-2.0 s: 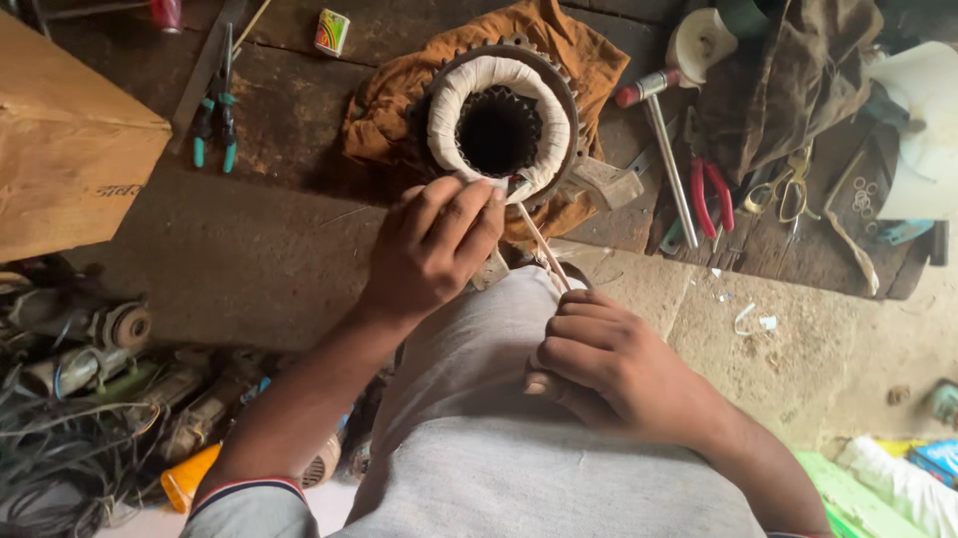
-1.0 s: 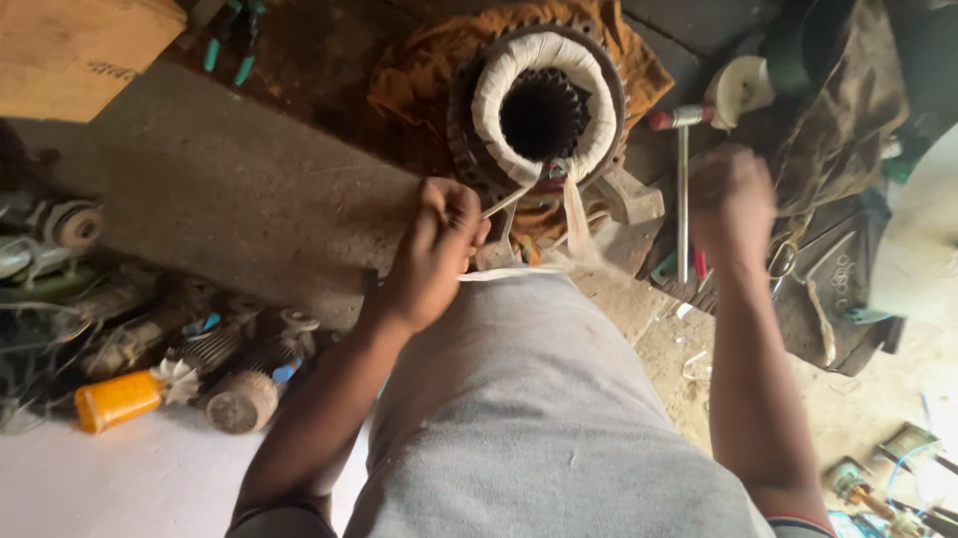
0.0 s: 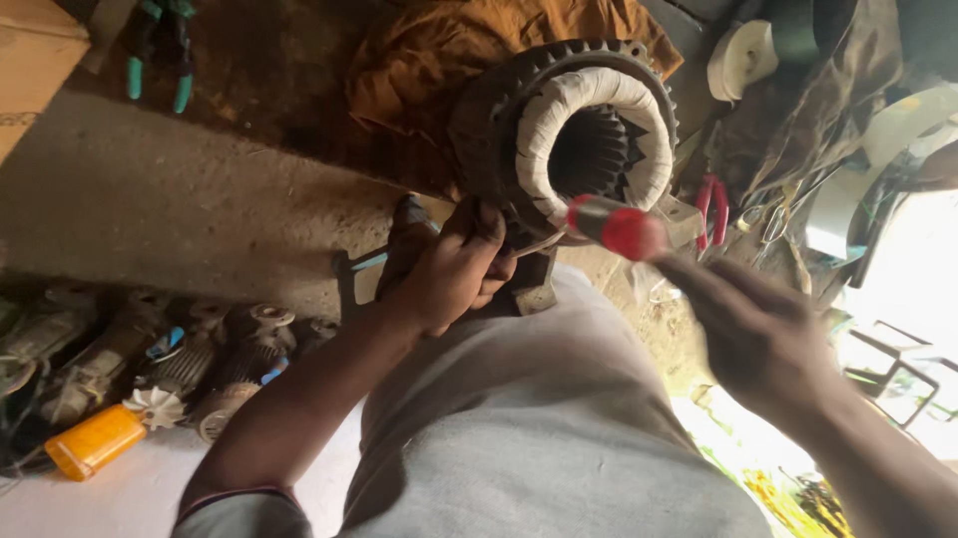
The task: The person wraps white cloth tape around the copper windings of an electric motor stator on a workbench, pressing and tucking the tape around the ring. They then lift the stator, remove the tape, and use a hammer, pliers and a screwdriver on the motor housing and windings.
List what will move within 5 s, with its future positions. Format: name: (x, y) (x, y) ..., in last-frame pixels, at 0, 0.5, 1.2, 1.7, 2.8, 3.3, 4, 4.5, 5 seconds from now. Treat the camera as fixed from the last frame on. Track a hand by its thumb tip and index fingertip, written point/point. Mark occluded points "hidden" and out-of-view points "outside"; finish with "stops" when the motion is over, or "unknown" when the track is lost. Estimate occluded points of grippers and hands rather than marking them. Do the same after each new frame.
red-tipped mallet with metal handle: (651, 254) (639, 214) (713, 160) (758, 125) (773, 232) stops
white cloth tape strip: (539, 244) (532, 256) (528, 265) (522, 243) (623, 323) (595, 311) (585, 293) (635, 235) (622, 200)
left hand: (499, 210)/(519, 218) (496, 225)/(504, 227) (496, 224)/(505, 240) (479, 206)/(493, 220) (604, 320)/(617, 303) (566, 266)/(575, 255) (564, 289)/(568, 273) (579, 255)/(589, 235) (597, 234)/(591, 184)
right hand: (703, 292)/(671, 265) (687, 295)/(663, 253) (733, 245)/(716, 184) (736, 198)/(755, 151) (615, 322)/(625, 305) (602, 288)/(606, 279) (582, 282)/(596, 269) (652, 215)/(667, 216) (626, 187)/(651, 182)

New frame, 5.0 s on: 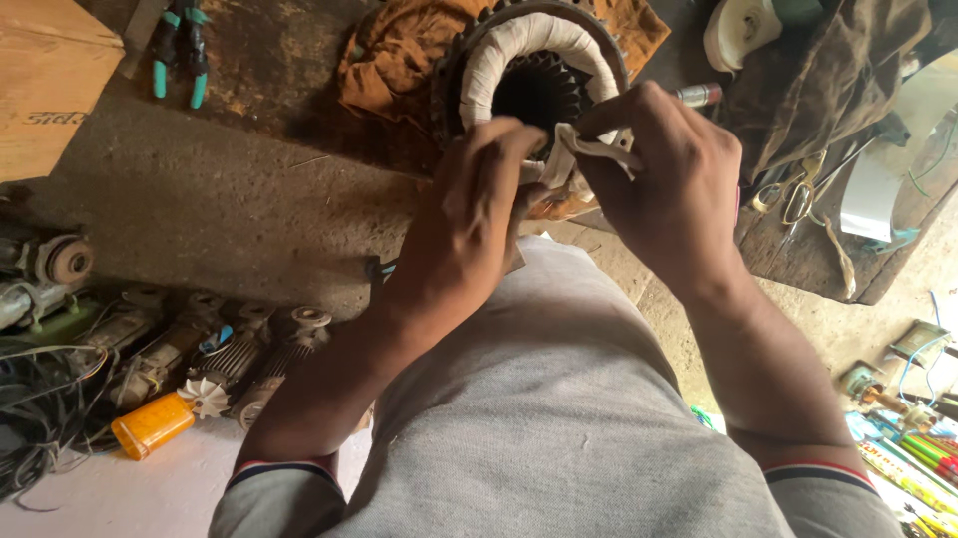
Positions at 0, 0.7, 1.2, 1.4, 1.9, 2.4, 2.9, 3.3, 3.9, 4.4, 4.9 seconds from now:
white cloth tape strip: (572, 149) (614, 254) (681, 250) (715, 237) (590, 187) (570, 192) (581, 187) (580, 170) (698, 56) outside (641, 12)
left hand: (551, 187)/(532, 131) (547, 158)/(554, 158) (548, 167)/(559, 167) (552, 160)/(557, 160) (566, 175)/(571, 170) (569, 183)/(576, 171) (562, 185)/(568, 164) (563, 192)/(566, 183) (563, 201)/(545, 219) (558, 200)/(554, 211) (567, 199)/(553, 205)
right hand: (578, 139)/(599, 129) (661, 331)/(665, 331) (932, 338)/outside outside (665, 137)/(655, 103) (581, 229)/(558, 215) (652, 201)/(651, 171) (617, 107)/(625, 71) (628, 126)/(622, 98) (599, 150)/(572, 135) (592, 154)/(558, 134)

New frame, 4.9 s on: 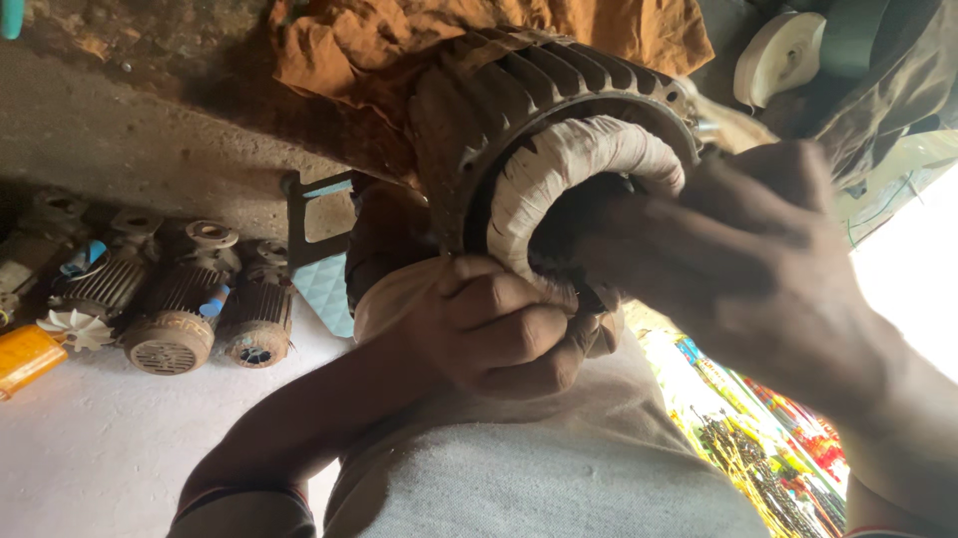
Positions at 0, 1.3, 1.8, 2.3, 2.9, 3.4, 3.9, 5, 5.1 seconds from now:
white cloth tape strip: (737, 130) (729, 152) (728, 146) (724, 133) (746, 162) (727, 139) (746, 128) (813, 201) (803, 186)
left hand: (584, 319)/(572, 338) (574, 301)/(555, 345) (567, 306)/(552, 343) (569, 309)/(554, 347) (582, 325)/(549, 350) (577, 319)/(555, 341) (580, 318)/(573, 345) (580, 315)/(560, 348) (570, 320)/(557, 356)
right hand: (625, 278)/(592, 248) (633, 285)/(589, 252) (621, 287)/(585, 253) (614, 297)/(592, 280) (614, 302)/(603, 286) (607, 304)/(600, 290) (646, 302)/(677, 295) (691, 353)/(704, 339) (678, 336)/(682, 317)

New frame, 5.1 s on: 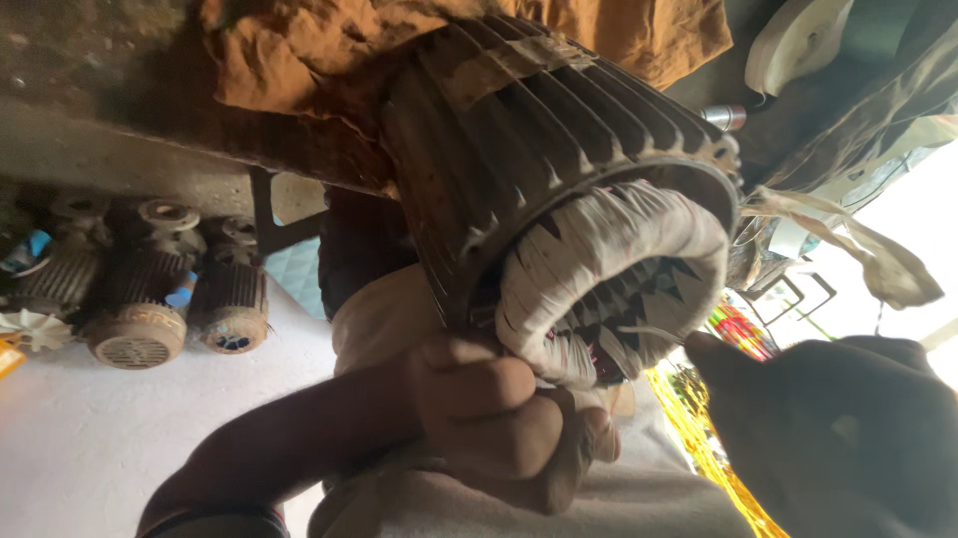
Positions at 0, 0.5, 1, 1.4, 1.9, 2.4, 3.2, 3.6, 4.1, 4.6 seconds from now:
white cloth tape strip: (853, 239) (821, 143) (798, 169) (801, 171) (770, 214) (756, 230) (775, 204) (772, 220) (597, 370) (628, 411)
left hand: (588, 392)/(574, 431) (575, 380)/(583, 429) (583, 388)/(586, 425) (579, 383)/(579, 426) (575, 382)/(575, 428) (592, 386)/(582, 422) (586, 382)/(567, 427) (591, 380)/(563, 421) (611, 378)/(570, 370) (589, 338)/(586, 346)
right hand: (692, 375)/(699, 359) (665, 359)/(626, 339) (660, 337)/(627, 310) (663, 341)/(624, 311) (659, 364)/(621, 319) (634, 366)/(589, 324) (657, 342)/(620, 321) (643, 345)/(600, 300) (627, 304)/(591, 287) (648, 432)/(626, 419)

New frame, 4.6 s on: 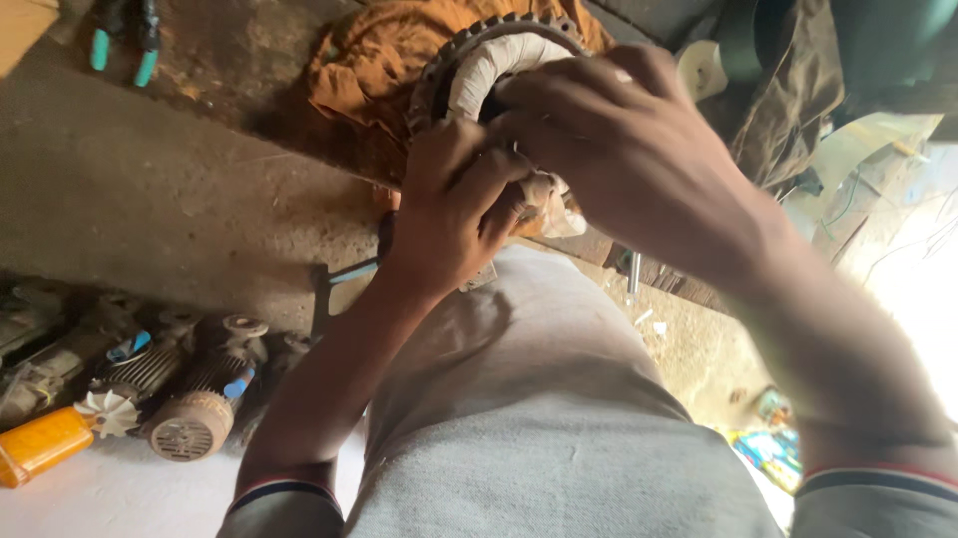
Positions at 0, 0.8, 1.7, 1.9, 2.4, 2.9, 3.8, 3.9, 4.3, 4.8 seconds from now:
white cloth tape strip: (551, 206) (549, 211) (576, 112) (583, 97) (606, 103) (584, 253) (552, 195) (549, 195) (502, 245) (582, 258)
left hand: (531, 196)/(519, 176) (513, 162)/(523, 142) (544, 168)/(536, 143) (545, 168)/(538, 142) (535, 159)/(527, 147) (556, 132)/(533, 104) (545, 217)/(555, 120) (540, 209)/(550, 114) (548, 175)/(554, 137) (542, 171)/(548, 130)
right hand: (538, 157)/(513, 131) (560, 236)/(583, 206) (556, 229)/(567, 219) (586, 273)/(596, 270) (654, 369)/(630, 382) (670, 372)/(693, 337) (567, 239)/(584, 227) (542, 236)/(581, 209) (603, 244)/(600, 246) (654, 327)/(618, 338)

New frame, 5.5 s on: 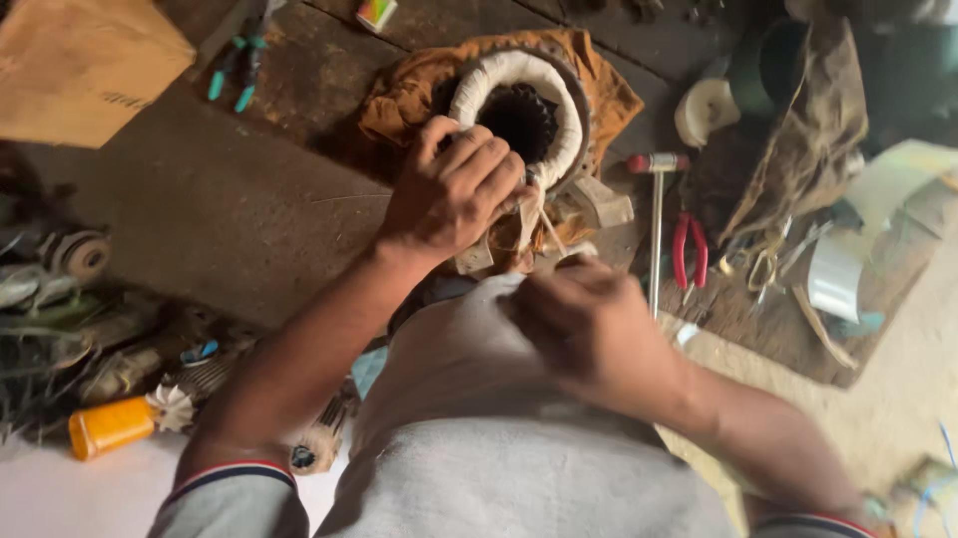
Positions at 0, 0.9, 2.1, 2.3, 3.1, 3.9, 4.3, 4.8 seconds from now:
red-tipped mallet with metal handle: (657, 209) (660, 196) (668, 185) (637, 212) (722, 163) (670, 185) (665, 191) (659, 195)
white cloth tape strip: (539, 221) (488, 221) (494, 261) (496, 272) (492, 251) (516, 186) (512, 181) (499, 203)
left hand: (537, 191)/(514, 160) (466, 205)/(453, 209) (462, 206)/(475, 192) (465, 219)/(476, 212) (448, 193)/(462, 178) (538, 147)/(513, 161) (524, 153)/(497, 160) (495, 236)/(468, 242)
right hand: (505, 320)/(518, 316) (647, 224)/(666, 194) (685, 262)/(684, 244) (713, 279)/(669, 212) (730, 212)/(734, 159) (668, 214)/(678, 178) (670, 186)/(671, 167) (526, 193)/(526, 181)

